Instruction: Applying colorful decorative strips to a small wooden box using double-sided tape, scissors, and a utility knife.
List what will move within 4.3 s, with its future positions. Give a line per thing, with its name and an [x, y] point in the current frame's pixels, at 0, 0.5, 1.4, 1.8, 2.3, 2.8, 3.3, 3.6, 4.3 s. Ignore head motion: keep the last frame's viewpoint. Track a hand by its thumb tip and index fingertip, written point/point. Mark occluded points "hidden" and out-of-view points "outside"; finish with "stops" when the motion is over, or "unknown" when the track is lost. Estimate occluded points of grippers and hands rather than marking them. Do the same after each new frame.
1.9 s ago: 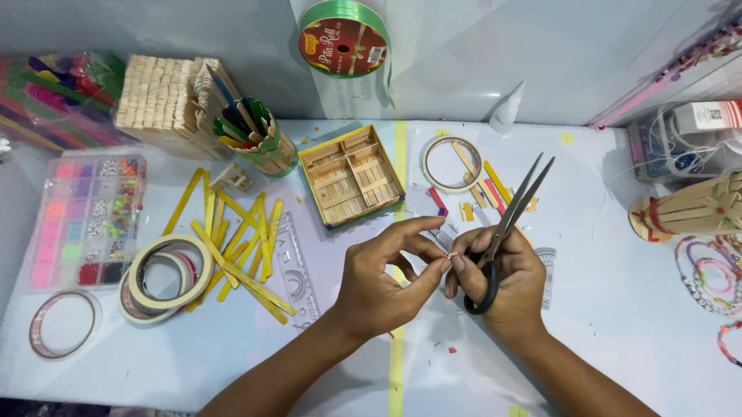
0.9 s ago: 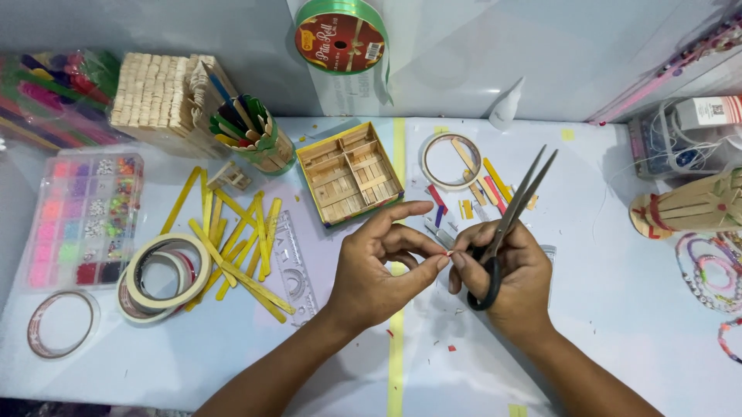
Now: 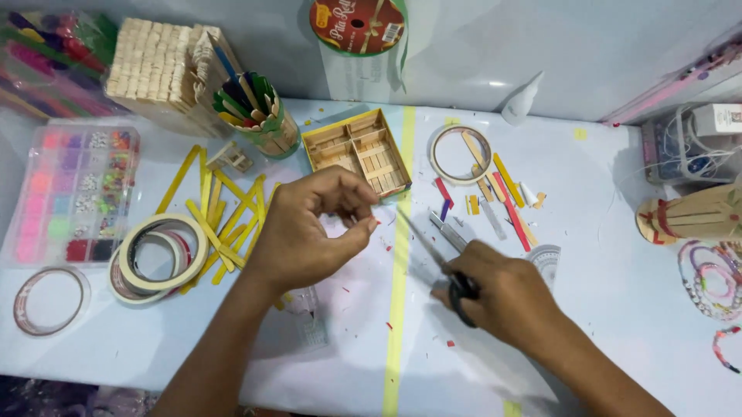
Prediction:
black-handled scissors: [445, 269] [438, 293] [442, 265] stops
yellow and clear utility knife: [456, 240] [456, 240] [459, 267] [437, 305] [428, 284] [444, 256] [448, 255] [457, 246] [451, 250]
tiny red decorative strip: [378, 222] [379, 244] [380, 273] [394, 277] [398, 276] stops
left hand: [373, 221]/[372, 206] [364, 273]/[377, 277] [371, 273]/[376, 270] [393, 276]/[391, 275] [395, 276]/[395, 276] [400, 278]/[396, 273] [423, 284]/[418, 273] [396, 261]/[396, 261] [392, 289]/[400, 286]
right hand: [439, 292]/[445, 270] [454, 336]/[456, 312] [480, 267]/[460, 251] [437, 328]/[441, 324] [431, 315]/[428, 295] [445, 302]/[441, 285] [446, 304]/[447, 286] [467, 296]/[468, 277] [446, 299]/[441, 283]

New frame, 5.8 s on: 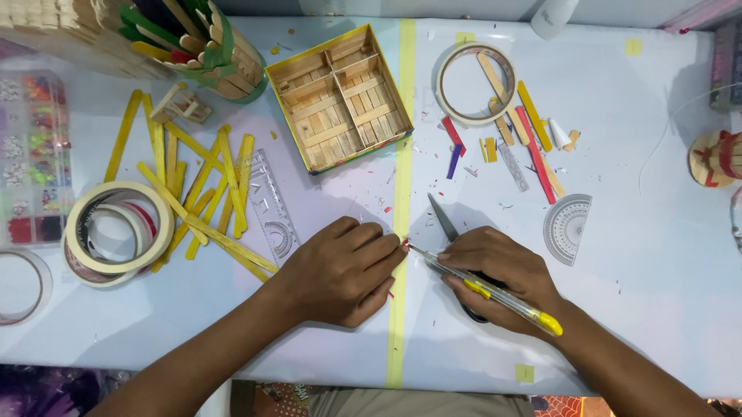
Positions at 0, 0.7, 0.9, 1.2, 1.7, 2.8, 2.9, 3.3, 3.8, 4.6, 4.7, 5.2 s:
left hand: [393, 279]/[405, 254] [390, 281]/[406, 254] [389, 281]/[405, 254] [391, 281]/[404, 253] [389, 283]/[404, 253] [385, 284]/[405, 253] [385, 283]/[406, 252] [398, 248]/[401, 244] [397, 240]/[393, 242] stops

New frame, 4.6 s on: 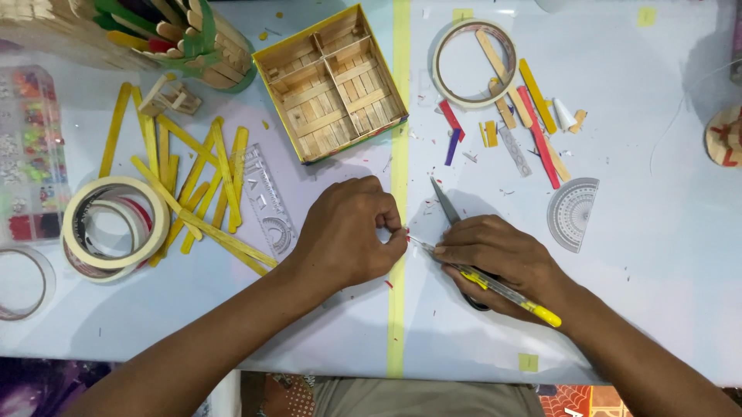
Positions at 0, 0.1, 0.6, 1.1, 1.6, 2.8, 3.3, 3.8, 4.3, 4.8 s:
yellow and clear utility knife: [489, 284] [489, 283] [491, 284] [491, 284] [492, 280] [487, 285] [489, 286] [484, 291] [483, 294] [489, 300]
left hand: [394, 233]/[390, 234] [394, 232]/[391, 234] [396, 232]/[390, 233] [394, 232]/[390, 233] [393, 232]/[388, 234] [391, 230]/[388, 233] [391, 231]/[388, 235] [392, 240]/[410, 231] [396, 236]/[424, 218] [390, 245]/[410, 239]
right hand: [446, 275]/[434, 260] [447, 275]/[435, 259] [447, 274]/[433, 259] [447, 274]/[435, 259] [448, 271]/[438, 254] [443, 273]/[435, 257] [446, 273]/[438, 259] [442, 277]/[431, 260] [440, 277]/[428, 265] [444, 286]/[429, 274]

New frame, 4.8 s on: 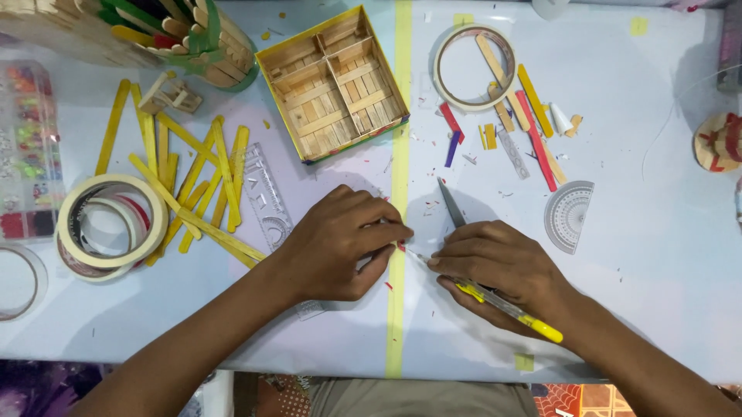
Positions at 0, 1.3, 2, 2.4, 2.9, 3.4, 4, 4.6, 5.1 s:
yellow and clear utility knife: [489, 298] [471, 297] [468, 301] [469, 300] [467, 300] [467, 303] [469, 303] [472, 304] [473, 296]
left hand: [391, 244]/[410, 238] [389, 243]/[392, 238] [390, 242]/[393, 238] [390, 243]/[393, 238] [391, 242]/[391, 240] stops
right hand: [444, 284]/[430, 273] [431, 280]/[421, 267] [429, 281]/[424, 269] [429, 279]/[425, 267] [428, 280]/[423, 268] [429, 280]/[424, 269] stops

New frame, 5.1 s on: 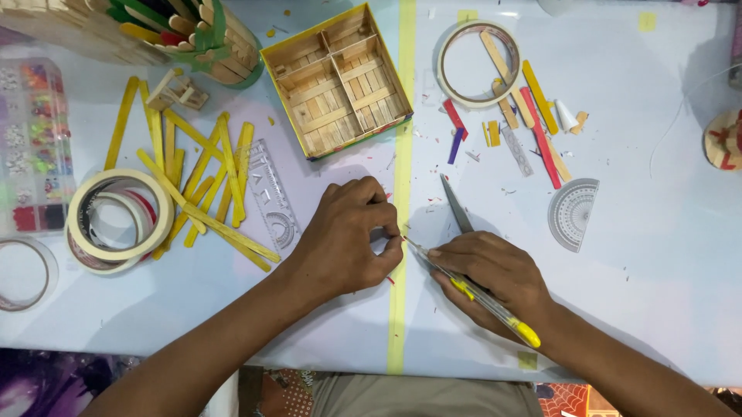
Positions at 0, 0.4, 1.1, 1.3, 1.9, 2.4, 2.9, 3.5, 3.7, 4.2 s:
yellow and clear utility knife: [475, 293] [474, 293] [479, 300] [506, 283] [450, 252] stops
tiny red decorative strip: [403, 237] [404, 238] [404, 241] [402, 240] [398, 238] [394, 240] [397, 246] [422, 235] [440, 225] [439, 221]
left hand: [393, 241]/[391, 241] [394, 240]/[391, 241] [393, 241]/[391, 241] [395, 239]/[394, 242] [373, 222]/[381, 225] [371, 228]/[383, 229] [389, 250]/[393, 241] [415, 238]/[419, 231] [428, 225]/[437, 222] [427, 219]/[434, 222]
right hand: [436, 277]/[429, 260] [435, 278]/[427, 262] [439, 280]/[430, 269] [456, 264]/[462, 245] [431, 238]/[429, 226] [409, 243]/[404, 238] [407, 248]/[407, 244] [430, 242]/[426, 232] [446, 232]/[444, 223] [446, 224]/[442, 217]

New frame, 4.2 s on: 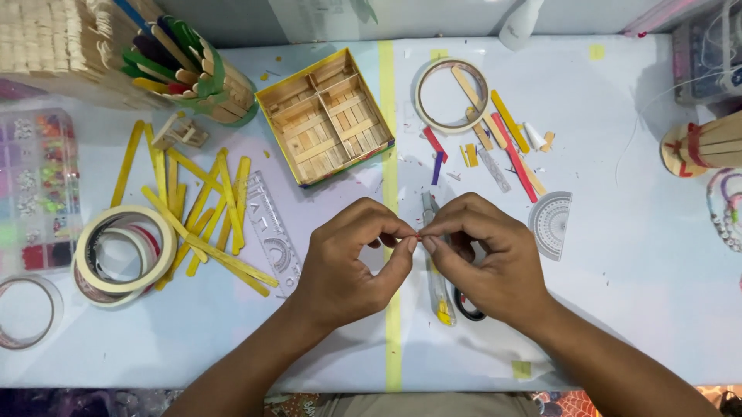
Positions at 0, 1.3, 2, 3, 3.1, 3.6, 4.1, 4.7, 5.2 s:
yellow and clear utility knife: [437, 269] [437, 269] [437, 269] [437, 269] [433, 265] [440, 258] [476, 222] [472, 227] [470, 227]
tiny red decorative strip: [419, 237] [403, 229] [409, 234] [400, 232] [400, 231] [395, 230] [400, 248] stops
left hand: [408, 237]/[414, 238] [393, 229]/[399, 227] [400, 232]/[403, 230] [389, 230]/[393, 229] [389, 231]/[393, 228] [387, 227]/[395, 227] [391, 239]/[402, 238] stops
right hand: [426, 240]/[423, 234] [442, 203]/[442, 187] [419, 232]/[409, 231] [421, 239]/[431, 210] [418, 243]/[426, 209] [433, 238]/[424, 205] [460, 242]/[433, 246] [450, 243]/[430, 246] [453, 240]/[431, 242]

